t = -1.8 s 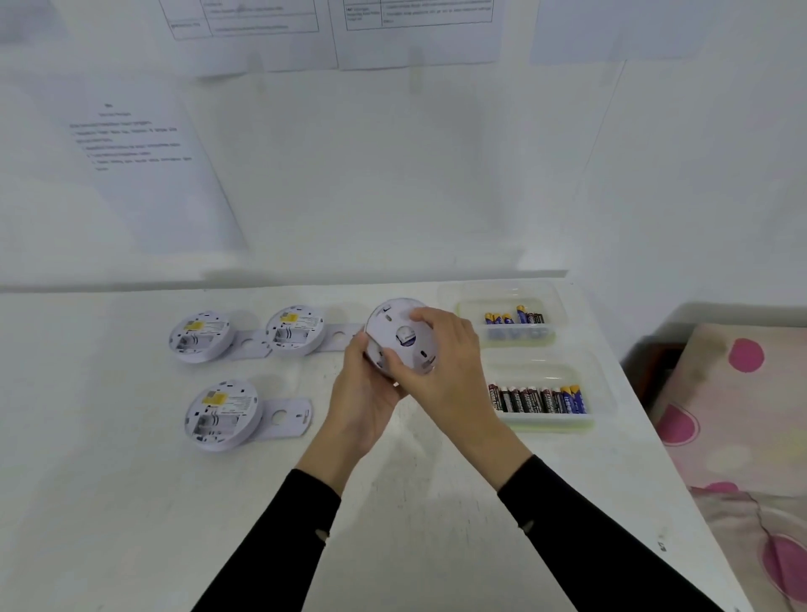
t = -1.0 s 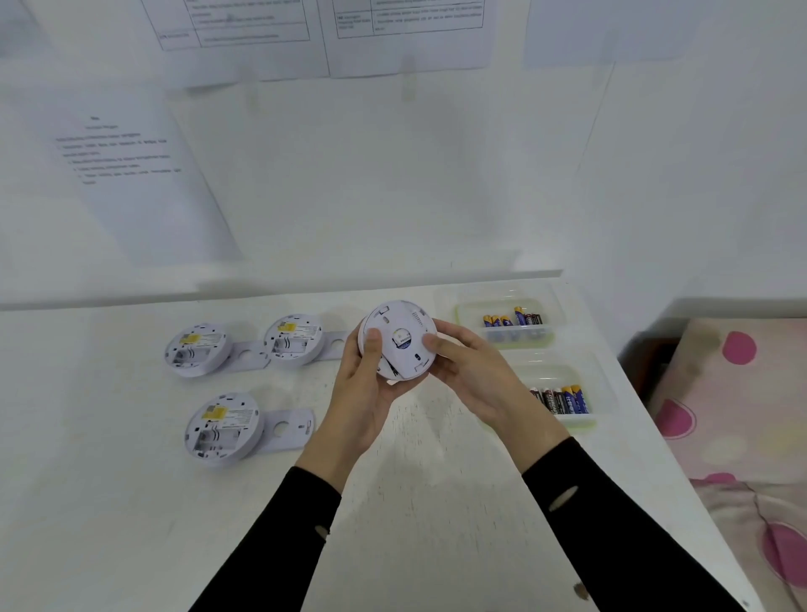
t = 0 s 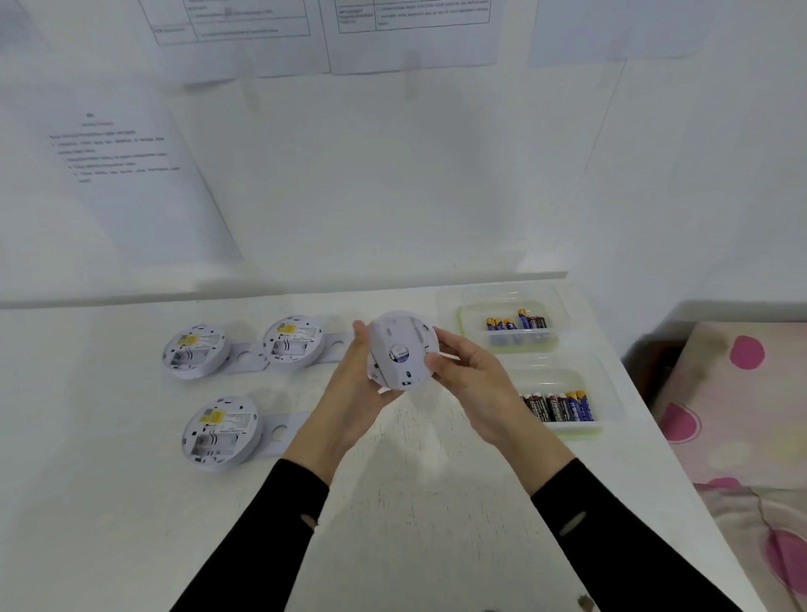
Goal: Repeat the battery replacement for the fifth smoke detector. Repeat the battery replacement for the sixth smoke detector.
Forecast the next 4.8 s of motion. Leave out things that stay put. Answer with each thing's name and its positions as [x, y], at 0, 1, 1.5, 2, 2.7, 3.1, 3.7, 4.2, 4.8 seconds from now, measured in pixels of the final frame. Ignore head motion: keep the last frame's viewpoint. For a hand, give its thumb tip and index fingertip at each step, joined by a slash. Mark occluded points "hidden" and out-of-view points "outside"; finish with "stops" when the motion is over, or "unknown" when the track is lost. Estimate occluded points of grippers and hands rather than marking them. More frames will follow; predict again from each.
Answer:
white round smoke detector: [402, 351] [393, 430] [390, 421] [400, 435] stops
white round smoke detector: [222, 433] [222, 433] [222, 433] [217, 433] [266, 387] [378, 375] [429, 341] [428, 338] [428, 326]
white mounting plate: [280, 434] [280, 434] [280, 434] [280, 434] [359, 427] [455, 483] [460, 479] stops
blue and yellow battery: [492, 324] [492, 324] [492, 324] [492, 324] [492, 324] [492, 324] [495, 323] [492, 323] [440, 342]
left hand: [360, 322]/[394, 327] [351, 440]/[354, 435] [283, 450]/[293, 434] [249, 460]/[197, 417] [301, 420]/[240, 377] [337, 361]/[380, 355] [388, 323]/[428, 325] [388, 322]/[426, 320] [387, 318]/[425, 310]
right hand: [427, 357]/[427, 329] [403, 440]/[416, 405] [396, 462]/[392, 377] [298, 460]/[280, 407] [361, 452]/[354, 404] [456, 516]/[453, 469] [507, 315]/[495, 311] [489, 313]/[494, 310] [456, 334]/[457, 333]

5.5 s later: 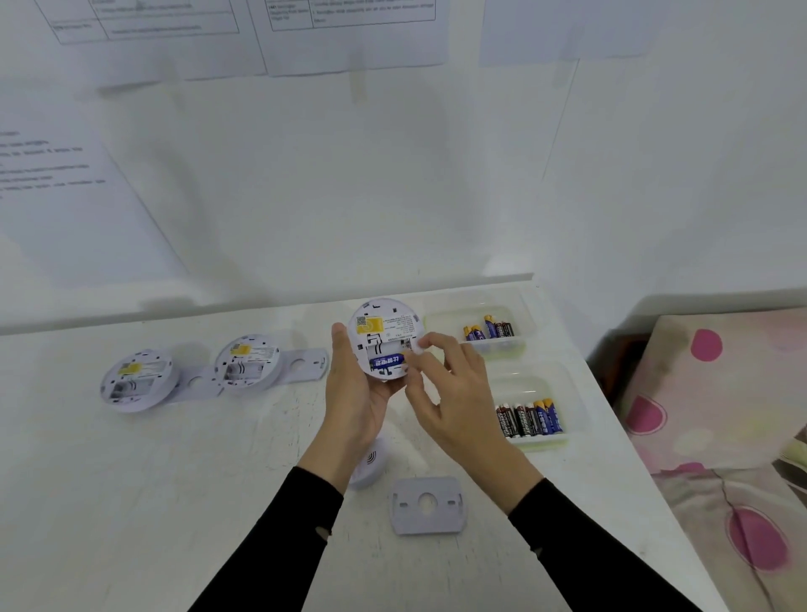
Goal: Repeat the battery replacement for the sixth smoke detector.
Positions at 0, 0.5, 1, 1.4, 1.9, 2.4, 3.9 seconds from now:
white round smoke detector: [385, 338] [366, 336] [368, 336] [378, 337] [387, 346] [389, 353] [374, 408]
white mounting plate: [427, 505] [427, 505] [427, 505] [427, 505] [427, 505] [427, 505] [405, 415]
blue and yellow battery: [388, 361] [372, 357] [373, 359] [381, 362] [392, 366] [394, 375] [375, 433]
blue and yellow battery: [477, 333] [454, 316] [431, 298] [414, 323] [391, 355] [394, 363] [368, 425]
left hand: [338, 328]/[380, 319] [320, 328]/[360, 316] [323, 328]/[361, 317] [332, 331]/[381, 326] [378, 340]/[376, 319] [385, 353]/[378, 325] [331, 384]/[347, 373]
right hand: [413, 366]/[408, 355] [460, 336]/[469, 334] [445, 286]/[450, 284] [382, 352]/[380, 354] [425, 331]/[418, 320] [423, 337]/[411, 326] [386, 437]/[405, 396]

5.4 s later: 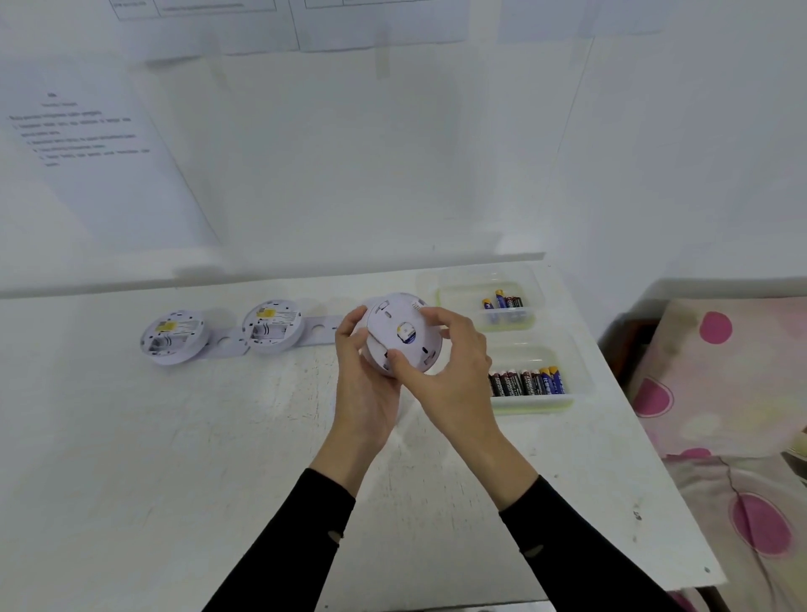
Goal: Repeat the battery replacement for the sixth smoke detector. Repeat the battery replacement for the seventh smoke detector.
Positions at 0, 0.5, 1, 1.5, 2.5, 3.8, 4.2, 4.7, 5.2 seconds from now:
white round smoke detector: [398, 334] [397, 334] [391, 331] [272, 354] [213, 423] stops
white round smoke detector: [274, 326] [274, 326] [274, 326] [274, 326] [282, 325] [391, 321] [389, 322] [394, 309] [397, 304]
white mounting plate: [406, 333] [401, 333] [396, 330] [288, 356] hidden hidden hidden hidden hidden
blue and yellow battery: [488, 304] [488, 304] [488, 304] [488, 304] [488, 304] [488, 306] [484, 296] [404, 307] [403, 318]
left hand: [368, 325]/[372, 309] [364, 315]/[388, 297] [359, 314]/[385, 297] [283, 353]/[276, 321] [230, 456]/[221, 405] [368, 282]/[404, 279] [363, 285]/[403, 279] [366, 277]/[400, 269] [367, 274]/[398, 265]
right hand: [388, 356]/[419, 312] [381, 353]/[406, 309] [378, 344]/[402, 306] [357, 320]/[326, 325] [238, 350]/[286, 296] [496, 302]/[501, 299] [482, 283]/[480, 281] [417, 299]/[424, 297] [423, 306]/[423, 304]

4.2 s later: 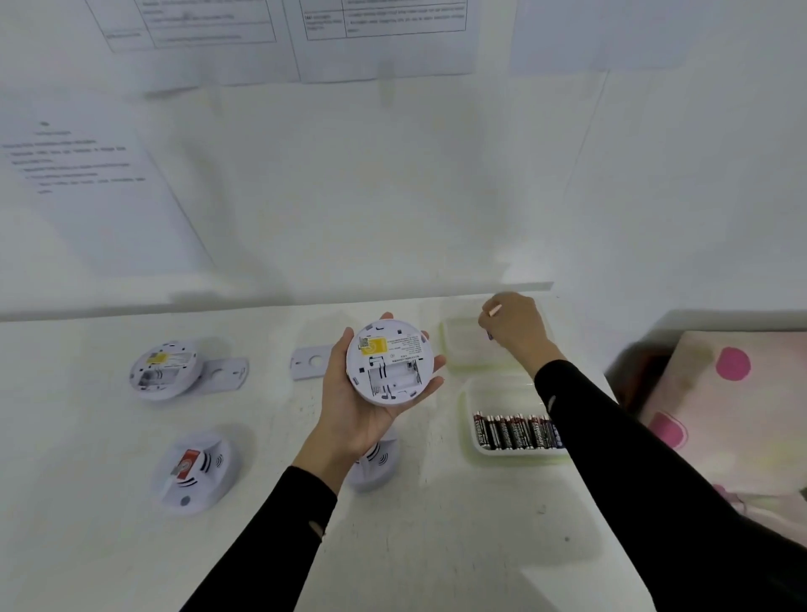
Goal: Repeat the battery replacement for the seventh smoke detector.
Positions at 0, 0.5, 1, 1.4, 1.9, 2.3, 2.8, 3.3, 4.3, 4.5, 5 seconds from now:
white round smoke detector: [390, 362] [396, 346] [398, 341] [396, 340] [398, 341] [398, 341] [398, 344] [402, 344] [196, 379] [173, 381] [192, 371]
white mounting plate: [313, 362] [313, 362] [313, 362] [313, 362] [313, 362] [313, 362] [313, 362] [313, 362] [303, 364] [304, 365] [159, 370]
blue and yellow battery: [490, 331] [406, 353] [404, 362] [405, 359] [406, 362] [406, 363] [401, 365] [401, 367] [205, 401] [181, 404] [195, 399]
blue and yellow battery: [505, 334] [505, 334] [505, 334] hidden hidden hidden [406, 341] [412, 350] [195, 389] [171, 392] [180, 388]
left hand: [361, 330]/[405, 321] [366, 318]/[402, 308] [367, 315]/[400, 304] [369, 312]/[405, 303] [370, 313]/[408, 304] [369, 314]/[407, 303] [371, 316]/[413, 315] [373, 315]/[418, 318] [150, 349]/[207, 337] [122, 350]/[185, 340] [145, 342]/[194, 326]
right hand: [488, 320]/[486, 316] [418, 349]/[426, 348] [426, 355]/[425, 351] [464, 312]/[454, 300] [510, 324]/[504, 314] [501, 328]/[495, 319] [409, 343]/[404, 333] [406, 375]/[389, 350] [302, 385]/[305, 344] [305, 382]/[303, 345] [142, 395]/[179, 332]

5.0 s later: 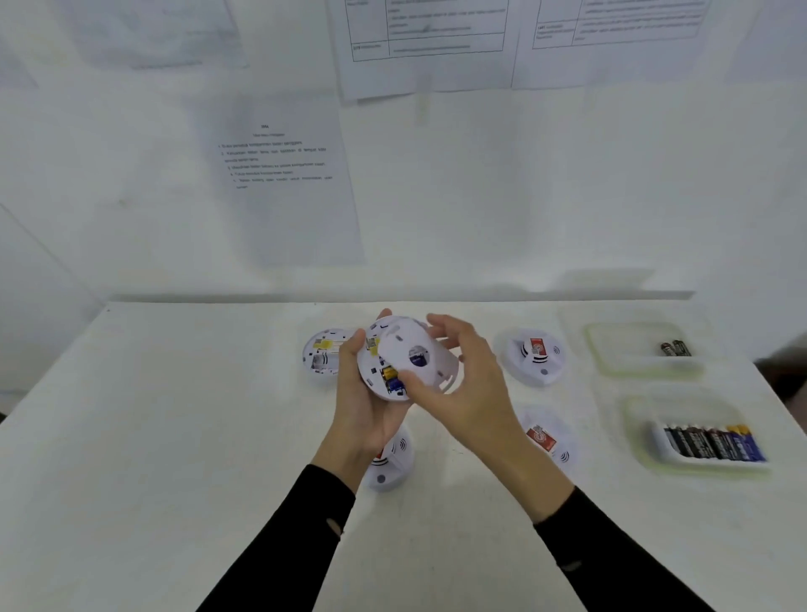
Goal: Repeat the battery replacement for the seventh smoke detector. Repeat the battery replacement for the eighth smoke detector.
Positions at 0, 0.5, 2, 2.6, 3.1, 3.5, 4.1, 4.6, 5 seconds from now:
white round smoke detector: [396, 358] [403, 358] [448, 352] stops
white round smoke detector: [327, 355] [327, 355] [327, 355] [327, 355] [335, 353] [405, 346] [588, 393] [606, 353] [606, 348]
white mounting plate: [379, 362] [379, 362] [379, 362] [378, 362] [376, 362] [482, 383] [634, 513] [642, 507] [642, 507]
left hand: [369, 329]/[400, 317] [371, 331]/[400, 315] [469, 380]/[437, 323] [414, 339]/[392, 311] [359, 373]/[328, 344] [429, 382]/[380, 321] [625, 438]/[573, 361] [644, 396]/[592, 319] [591, 331]/[589, 318]
right hand: [401, 377]/[427, 322] [389, 376]/[420, 326] [504, 346]/[502, 336] [450, 358]/[440, 350] [375, 377]/[371, 358] [485, 405]/[485, 373] [637, 539]/[631, 504] [693, 336]/[672, 326] [671, 343]/[664, 339]

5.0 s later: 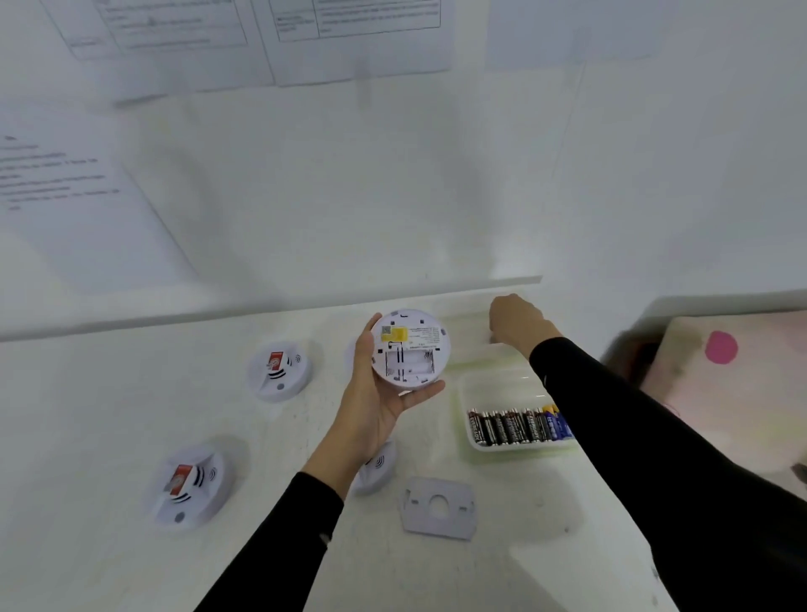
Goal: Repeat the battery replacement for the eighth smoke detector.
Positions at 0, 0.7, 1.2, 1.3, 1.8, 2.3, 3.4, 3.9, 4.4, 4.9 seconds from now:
white round smoke detector: [410, 347] [405, 330] [399, 336] [399, 336] [393, 338] [391, 335] [407, 344] [415, 350] [408, 349] [396, 358]
black battery: [478, 339] [411, 350] [403, 360] [403, 358] [399, 358] [397, 356] hidden [418, 367] [416, 369] [400, 378]
black battery: [516, 332] [516, 332] [516, 332] [516, 332] hidden hidden hidden [421, 354] [418, 356] [402, 362]
left hand: [376, 334]/[393, 317] [369, 320]/[380, 300] [361, 326]/[374, 305] [358, 323]/[374, 305] [356, 324]/[371, 309] [354, 323]/[371, 306] [376, 325]/[412, 332] [394, 343]/[404, 319] [395, 339]/[395, 316] [359, 342]/[380, 328]
right hand: [503, 331]/[500, 327] [429, 339]/[431, 335] [428, 354]/[423, 350] [427, 356]/[423, 343] [511, 303]/[499, 295] [510, 316]/[500, 320] [400, 360]/[388, 346] [449, 339]/[440, 326] [444, 340]/[435, 326] [448, 355]/[438, 337]

